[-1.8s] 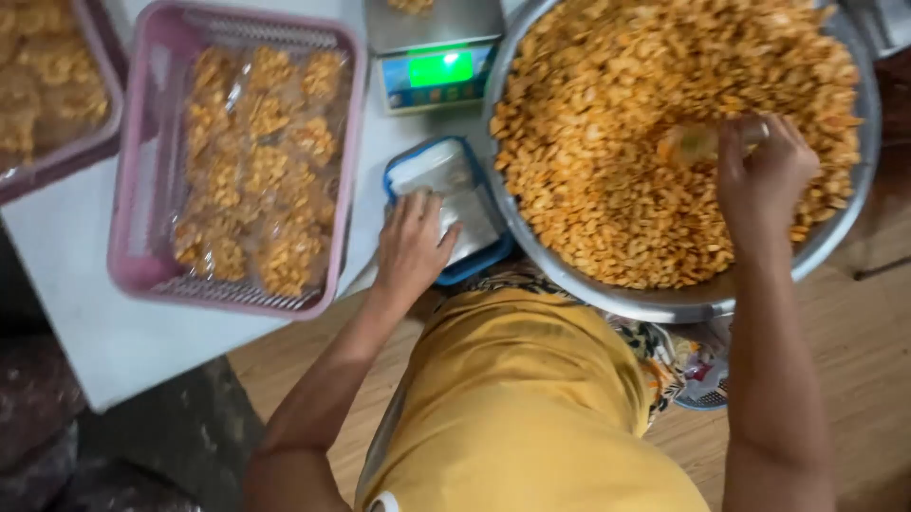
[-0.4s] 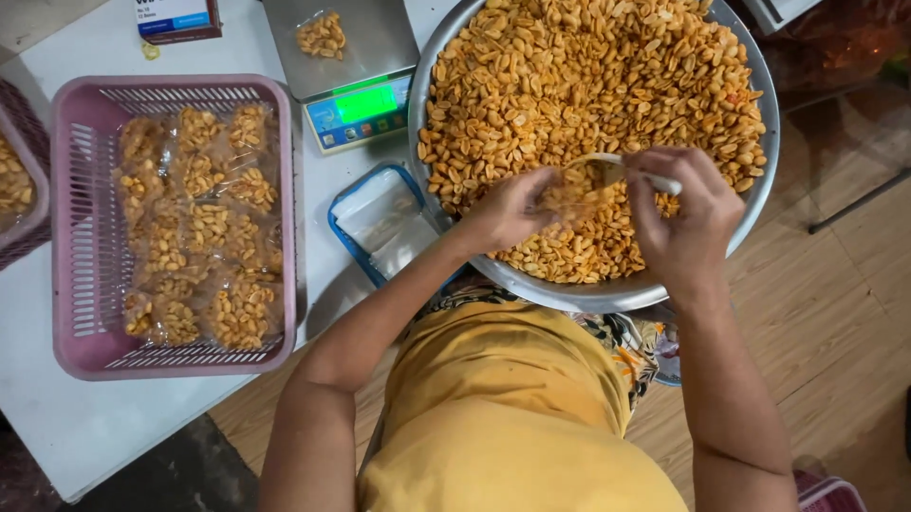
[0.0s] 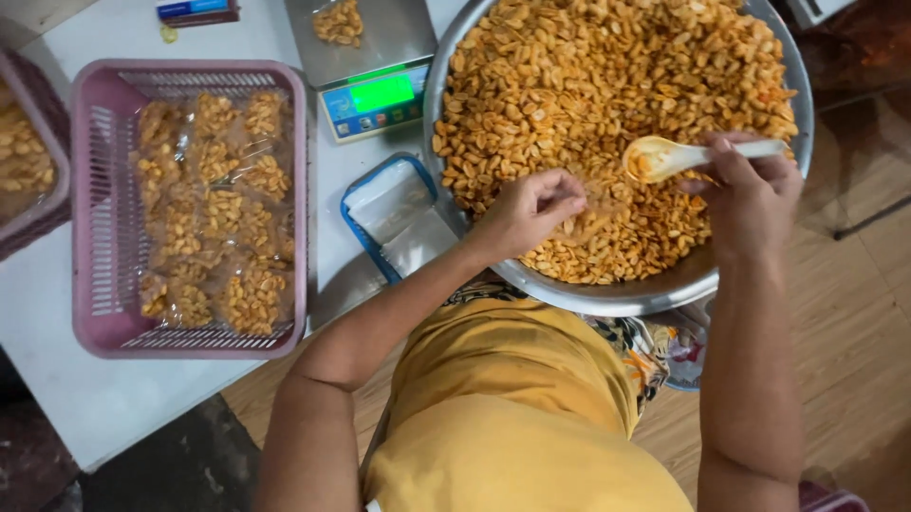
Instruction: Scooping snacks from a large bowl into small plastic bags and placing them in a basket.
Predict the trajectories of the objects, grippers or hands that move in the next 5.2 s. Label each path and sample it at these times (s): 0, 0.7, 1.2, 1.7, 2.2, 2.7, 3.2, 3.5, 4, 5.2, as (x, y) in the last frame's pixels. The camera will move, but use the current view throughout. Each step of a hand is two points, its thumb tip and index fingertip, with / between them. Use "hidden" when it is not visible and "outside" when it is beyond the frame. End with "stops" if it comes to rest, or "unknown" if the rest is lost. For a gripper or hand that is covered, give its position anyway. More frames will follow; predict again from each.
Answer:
white plastic soup spoon: (686, 156) (590, 193) (597, 199) (656, 174) (623, 179) (605, 156) (631, 172) (628, 164) (673, 156) (634, 187)
small clear snack bag: (337, 21) (340, 24) (459, 114) (553, 218) (239, 288) (259, 296) stops
small clear snack bag: (592, 213) (398, 31) stops
small clear snack bag: hidden hidden hidden hidden hidden hidden (518, 219) (557, 219) (584, 212) hidden
left hand: (582, 204)/(582, 207) (326, 42)/(318, 10) (468, 133)/(474, 109) (549, 226)/(553, 214) (305, 247)/(260, 237) (405, 221)/(398, 241) (526, 221)/(520, 215) (584, 208)/(573, 188) (584, 217)/(589, 198) unknown
right hand: (715, 145)/(714, 144) (604, 183)/(601, 179) (620, 185)/(611, 185) (686, 168)/(684, 168) (647, 169)/(643, 170) (607, 152)/(595, 148) (658, 161)/(658, 162) (643, 162)/(638, 154) (707, 142)/(708, 142) (652, 181)/(652, 173)

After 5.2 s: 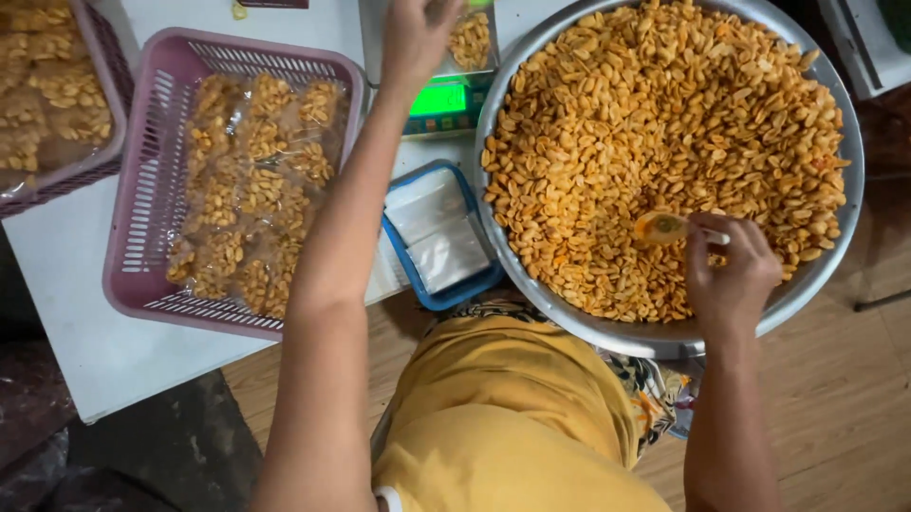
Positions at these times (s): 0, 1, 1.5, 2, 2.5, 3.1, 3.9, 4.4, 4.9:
white plastic soup spoon: (678, 230) (660, 240) (650, 241) (645, 241) (670, 179) (650, 216) (727, 202) (710, 224) (636, 222)
small clear snack bag: (471, 38) (586, 224) (627, 285) (486, 244) hidden hidden hidden hidden hidden
small clear snack bag: hidden hidden hidden hidden hidden (452, 244) (625, 229) (536, 26) (469, 32)
right hand: (697, 227)/(698, 220) (677, 235)/(678, 225) (670, 236)/(663, 232) (672, 232)/(669, 226) (701, 154)/(702, 184) (657, 205)/(654, 204) (761, 192)/(753, 192) (744, 210)/(740, 215) (653, 209)/(647, 210)

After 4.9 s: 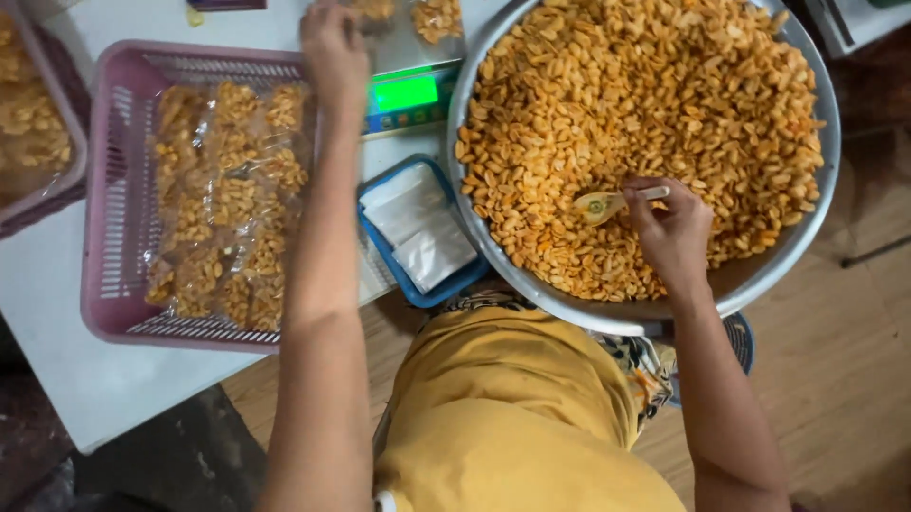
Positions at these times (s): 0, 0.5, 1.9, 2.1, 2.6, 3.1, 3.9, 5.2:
white plastic soup spoon: (615, 202) (681, 180) (698, 178) (666, 198) (639, 141) (639, 187) (689, 176) (726, 160)
small clear snack bag: (367, 10) (544, 184) (506, 201) (275, 145) hidden hidden hidden hidden
small clear snack bag: hidden hidden hidden hidden hidden (479, 238) (616, 212) (618, 205)
left hand: (351, 23)/(356, 17) (542, 203)/(558, 143) (498, 190)/(512, 195) (303, 151)/(288, 135) (436, 240)/(418, 227) (488, 218)/(490, 212) (592, 230)/(611, 197) (604, 202)/(610, 195)
right hand: (631, 187)/(625, 188) (710, 171)/(704, 171) (735, 178)/(731, 172) (701, 188)/(695, 186) (646, 134)/(641, 140) (662, 172)/(660, 173) (713, 164)/(707, 167) (768, 150)/(768, 153)

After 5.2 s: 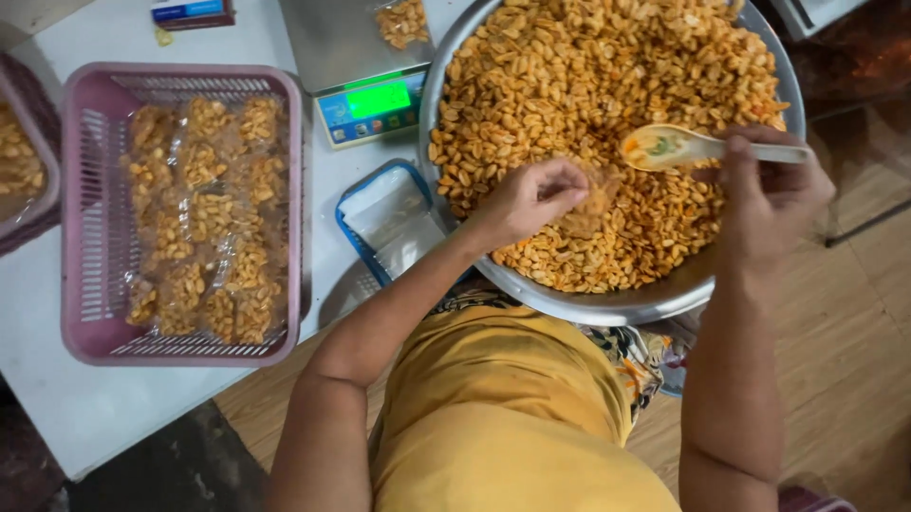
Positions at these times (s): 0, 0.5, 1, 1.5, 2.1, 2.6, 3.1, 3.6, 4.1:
white plastic soup spoon: (695, 148) (638, 187) (623, 193) (631, 201) (627, 200) (627, 202) (617, 202) (606, 206) (610, 200)
small clear snack bag: (401, 21) (401, 21) (407, 91) (577, 216) (602, 247) (604, 246) (612, 245) (620, 273) (254, 165)
small clear snack bag: (589, 198) (347, 26) (329, 20) stops
left hand: (580, 196)/(585, 189) (354, 24)/(366, 17) (377, 53)/(397, 65) (583, 212)/(601, 196) (607, 238)/(628, 211) (599, 228)/(624, 206) (588, 233)/(610, 215) (599, 244)/(619, 244) (271, 177)/(247, 142)
right hand: (733, 136)/(733, 139) (662, 172)/(659, 173) (643, 179)/(643, 179) (641, 191)/(642, 190) (634, 192)/(632, 189) stops

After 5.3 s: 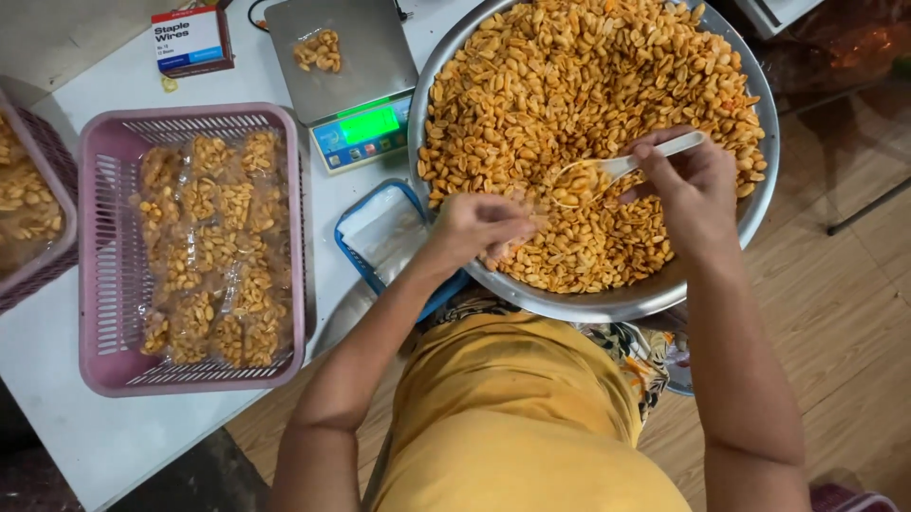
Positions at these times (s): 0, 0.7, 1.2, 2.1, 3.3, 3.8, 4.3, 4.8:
white plastic soup spoon: (619, 168) (599, 194) (600, 195) (649, 174) (593, 146) (601, 187) (615, 166) (663, 154)
small clear snack bag: (317, 50) (317, 50) (317, 50) (550, 208) (248, 150) stops
small clear snack bag: (515, 232) (570, 217) (381, 53) (370, 55) stops
small clear snack bag: hidden hidden hidden hidden hidden (418, 229) (557, 203) (551, 208)
left hand: (532, 230)/(520, 231) (566, 216)/(566, 198) (386, 52)/(388, 46) (548, 234)/(560, 182) (412, 258)/(398, 255) (421, 218)/(428, 205) (555, 215)/(558, 191) (536, 189)/(543, 187)
right hand: (633, 153)/(633, 152) (613, 186)/(604, 183) (615, 188)/(618, 179) (682, 154)/(676, 157) (601, 137)/(602, 141) (621, 171)/(620, 173) (636, 158)/(626, 160) (693, 136)/(693, 138)

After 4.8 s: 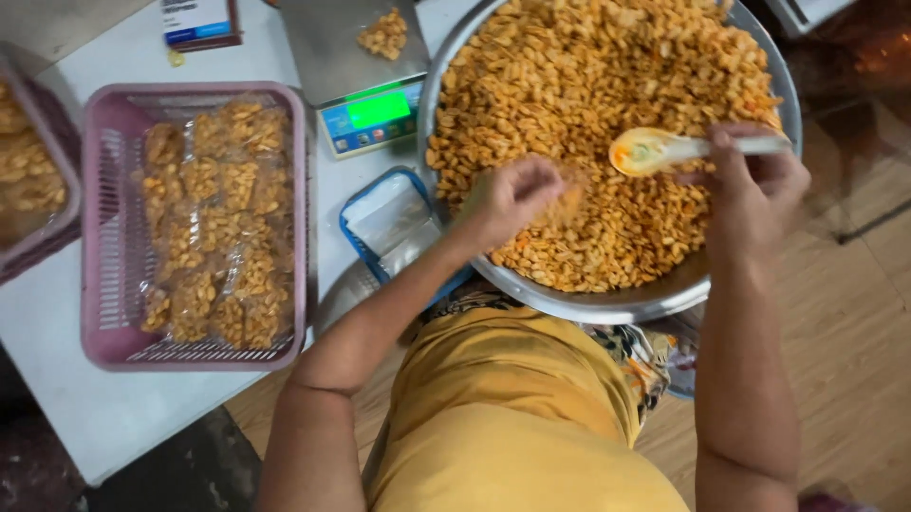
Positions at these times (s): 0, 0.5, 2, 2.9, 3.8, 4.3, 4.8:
white plastic soup spoon: (680, 149) (617, 196) (625, 176) (607, 153) (601, 187) (650, 177) (605, 194)
small clear snack bag: (383, 34) (383, 34) (505, 214) hidden hidden hidden hidden
small clear snack bag: (561, 201) (323, 41) stops
small clear snack bag: hidden hidden hidden hidden (552, 221) (531, 131) (391, 32)
left hand: (547, 180)/(553, 179) (352, 60)/(363, 34) (497, 203)/(507, 196) (418, 236)/(407, 238) (565, 228)/(562, 193) (524, 131)/(530, 128) (326, 63)/(331, 44)
right hand: (713, 132)/(713, 134) (644, 178)/(635, 182) (663, 172)/(659, 169) (600, 152)/(598, 150) (610, 187)/(603, 189) (674, 168)/(663, 165) (619, 192)/(615, 180)

